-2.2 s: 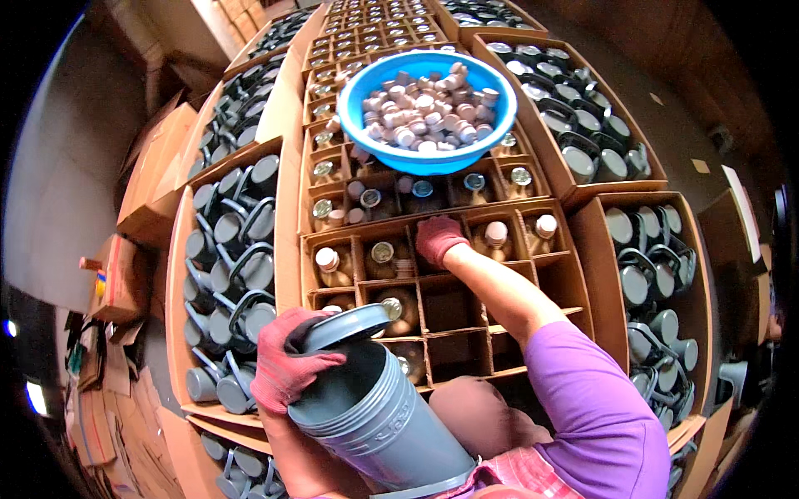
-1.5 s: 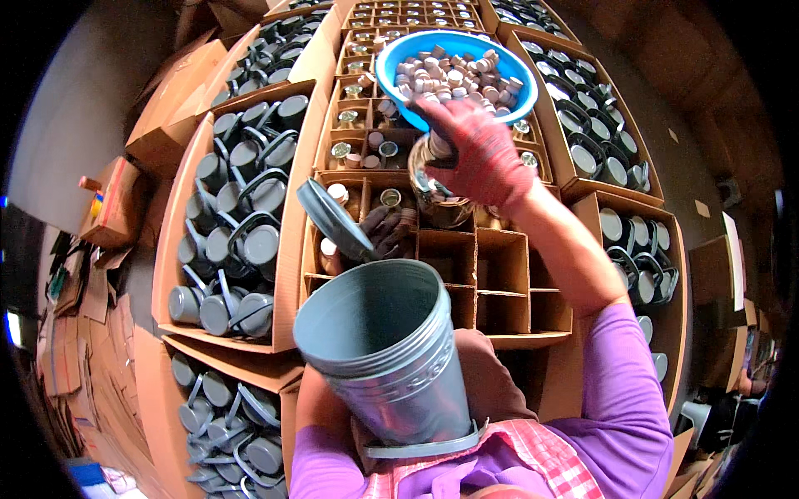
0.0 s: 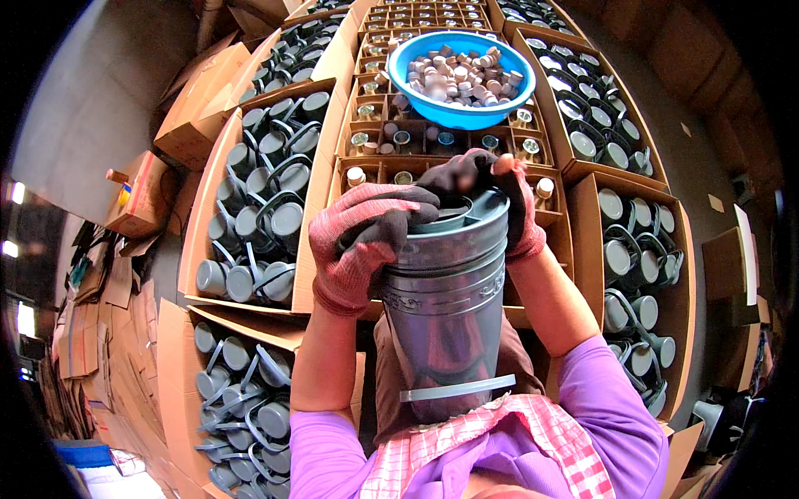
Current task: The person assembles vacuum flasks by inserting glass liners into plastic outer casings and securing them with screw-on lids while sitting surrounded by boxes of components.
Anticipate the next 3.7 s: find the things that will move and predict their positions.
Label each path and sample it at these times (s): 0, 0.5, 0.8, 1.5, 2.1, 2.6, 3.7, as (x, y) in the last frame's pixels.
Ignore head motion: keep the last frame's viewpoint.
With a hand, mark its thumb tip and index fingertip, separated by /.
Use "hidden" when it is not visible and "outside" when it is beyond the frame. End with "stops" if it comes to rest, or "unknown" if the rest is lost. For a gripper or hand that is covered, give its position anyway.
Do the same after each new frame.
grey-green plastic flask casing: (447, 312) (441, 314) (442, 315) (438, 319) (447, 321) (455, 328) (446, 327)
round grey screw-on lid: (452, 218) (434, 226) (445, 220) (422, 232) (425, 233) (441, 236) (450, 245)
left hand: (383, 252)/(411, 208) (371, 232)/(396, 217) (443, 256)/(428, 215) (338, 259)/(385, 224) (406, 327)/(397, 228) (439, 301)/(428, 219) (384, 266)/(421, 228)
right hand: (510, 152)/(460, 179) (501, 180)/(468, 206) (506, 165)/(442, 174) (458, 173)/(439, 218) (509, 219)/(467, 197) (498, 273)/(477, 215) (522, 241)/(457, 232)

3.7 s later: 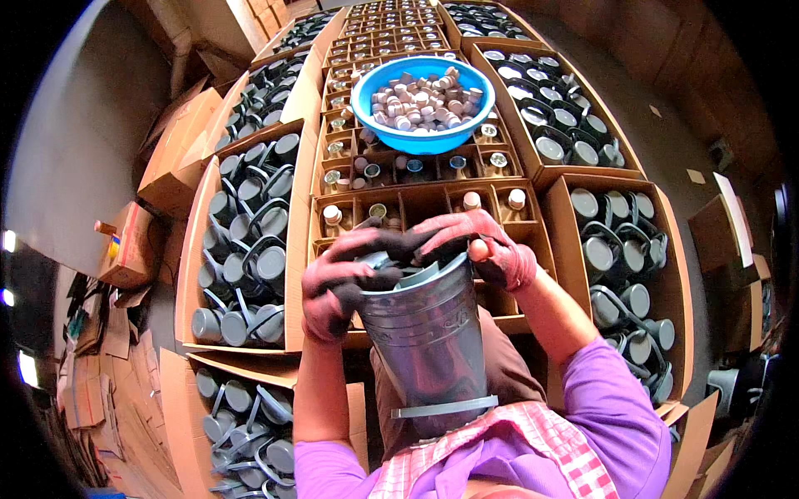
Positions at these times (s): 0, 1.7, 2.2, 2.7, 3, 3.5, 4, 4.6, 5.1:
grey-green plastic flask casing: (431, 349) (714, 346) (690, 312) (682, 308) (657, 306) hidden hidden hidden hidden
grey-green plastic flask casing: hidden (635, 300) (635, 300) (635, 300) (635, 300) (644, 303) (547, 262) (489, 360) (373, 376)
round grey screw-on lid: hidden hidden hidden hidden hidden hidden (384, 210) (514, 296) (326, 306)
left hand: (354, 303)/(386, 263) (501, 305)/(513, 301) (469, 311)/(487, 303) (459, 302)/(479, 302) (453, 305)/(472, 305) (461, 305)/(480, 303) (446, 277)/(472, 261) (436, 309)/(448, 308) (240, 350)/(254, 257)
right hand: (484, 261)/(425, 260) (718, 382)/(733, 380) (689, 282)/(696, 269) (695, 293)/(705, 281) (659, 317)/(667, 301) (655, 295)/(663, 287) (690, 340)/(685, 334) (523, 312)/(527, 247) (349, 267)/(334, 237)

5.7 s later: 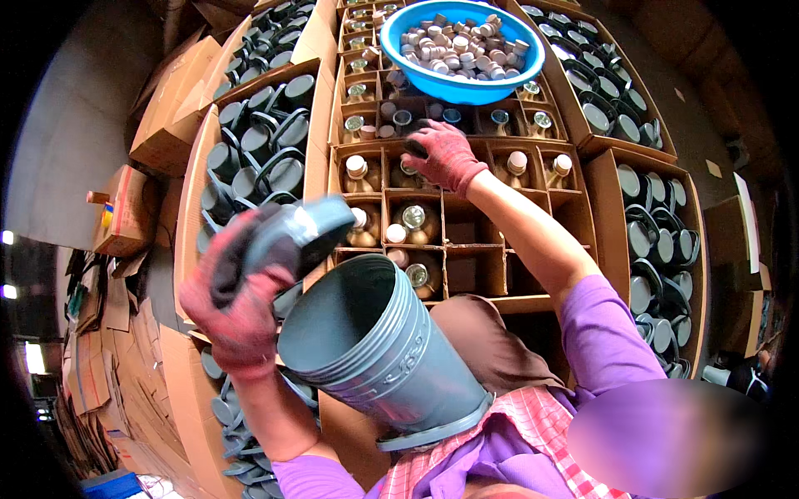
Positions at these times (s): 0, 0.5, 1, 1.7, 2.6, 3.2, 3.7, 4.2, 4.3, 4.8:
grey-green plastic flask casing: (387, 356) (382, 340) (375, 317) (381, 319) (496, 369) (496, 369) (496, 369) (509, 355) (504, 349) (464, 358)
round grey screw-on lid: (297, 237) (344, 236) (337, 234) (341, 232) (314, 204) (246, 257) (317, 155) (512, 247) (504, 237) (441, 239)
silvery glass liner: (407, 172) (407, 172) (407, 172) (407, 172) (411, 158) (450, 121) (495, 305) hidden hidden hidden
left hand: (273, 281)/(252, 234) (357, 272)/(336, 219) (352, 263)/(331, 217) (353, 262)/(329, 217) (307, 227)/(310, 211) (280, 195)/(305, 149) (252, 216)/(272, 165) (483, 326)/(468, 240) (472, 295)/(468, 233) (475, 314)/(445, 233)
right hand: (402, 161)/(413, 144) (425, 178)/(431, 166) (415, 162)/(421, 146) (426, 187)/(429, 163) (409, 156)/(387, 118) outside (520, 283)/(462, 226) (593, 190)/(521, 198) (585, 187)/(517, 202) (465, 202)/(430, 211)

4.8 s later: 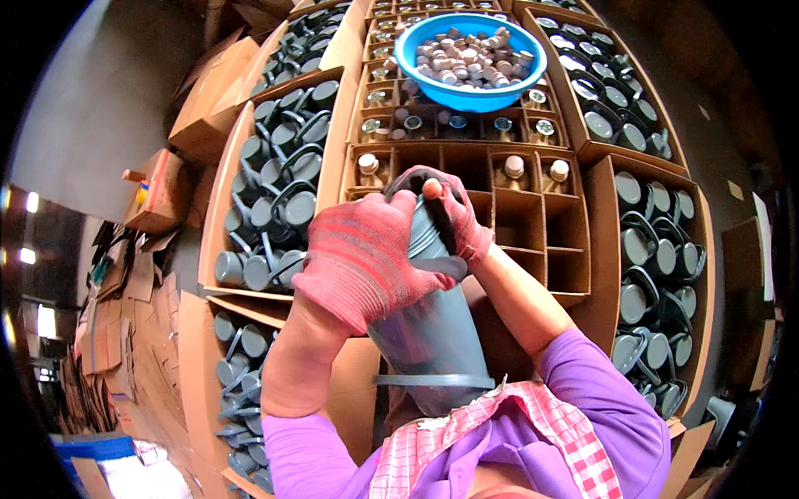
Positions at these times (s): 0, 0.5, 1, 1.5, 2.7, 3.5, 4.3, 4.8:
grey-green plastic flask casing: (424, 324) (413, 343) (417, 356) (438, 331) (472, 338) (572, 283) (686, 348) (637, 301)
round grey screw-on lid: (406, 215) (362, 274) (371, 286) (384, 230) (419, 290) (529, 163) hidden hidden
grey-green plastic flask casing: hidden hidden hidden hidden hidden (665, 345) (617, 319) (639, 316)
left hand: (426, 277)/(405, 208) (403, 342)/(365, 270) (399, 344)/(379, 296) (445, 235)/(417, 228) (400, 275)/(427, 257) (488, 243)/(517, 231) (609, 316)/(629, 301) (631, 306)/(646, 300)
right hand: (428, 186)/(406, 195) (400, 221)/(355, 251) (421, 215)/(379, 247) (393, 160)/(373, 172) (524, 330)/(519, 281) (619, 404)/(639, 391) (729, 378)/(733, 375) (649, 306)/(656, 295)

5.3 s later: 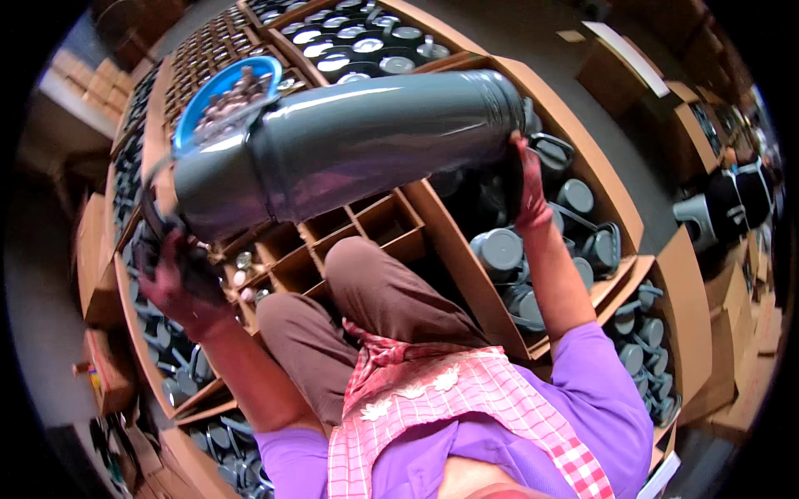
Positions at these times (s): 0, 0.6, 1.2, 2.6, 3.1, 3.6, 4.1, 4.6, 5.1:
grey-green plastic flask casing: (350, 143) (243, 376) (203, 373) (203, 348) (203, 348) (203, 348) (203, 348) (219, 335) (227, 331)
round grey screw-on lid: (509, 110) (192, 314) (184, 346) (165, 301) (190, 316) (138, 335) (138, 271) (177, 274) (170, 283)
silvery glass liner: hidden hidden hidden (260, 266) (159, 271) (145, 227) (208, 295) hidden hidden
left hand: (169, 236)/(164, 219) (204, 404)/(209, 377) (135, 363)/(141, 333) (161, 315)/(151, 311) (196, 312)/(200, 291) (123, 304)/(126, 270) (128, 311)/(135, 268) (160, 331)/(160, 291) (209, 347)/(166, 290)
right hand: (516, 137)/(497, 132) (177, 327)/(188, 296) (192, 341)/(168, 322) (263, 266)/(246, 257) (160, 251)/(115, 246) (125, 119)/(112, 138) (213, 284)/(194, 268) (192, 195)/(201, 238) (201, 285)/(188, 252)

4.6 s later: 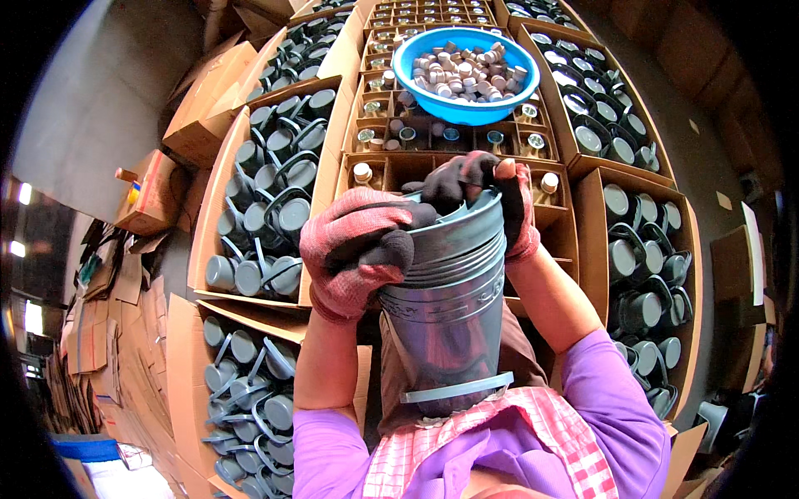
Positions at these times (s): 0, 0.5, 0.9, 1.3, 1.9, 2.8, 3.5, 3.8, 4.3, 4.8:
grey-green plastic flask casing: (447, 318) (462, 319) (458, 334) (439, 315) (431, 321) (482, 319) (564, 313) (677, 352) (621, 307) (619, 311)
round grey screw-on lid: (443, 218) (456, 232) (436, 240) (423, 223) (415, 222) (485, 232) (496, 215) (639, 284) hidden hidden
left hand: (403, 280)/(397, 215) (450, 333)/(452, 239) (446, 306)/(449, 230) (411, 258)/(412, 216) (427, 247)/(403, 219) (418, 281)/(442, 277) (475, 310)/(503, 293) (539, 298)/(549, 288) (510, 301)/(522, 292) (499, 302)/(512, 296)
right hand: (519, 157)/(472, 195) (547, 288)/(487, 212) (471, 260)/(471, 208) (437, 201)/(436, 199) (426, 185)/(413, 199) (622, 303)/(563, 238) (623, 387)/(635, 381) (709, 413)/(716, 412) (629, 321)/(623, 312) (610, 261)/(627, 236)

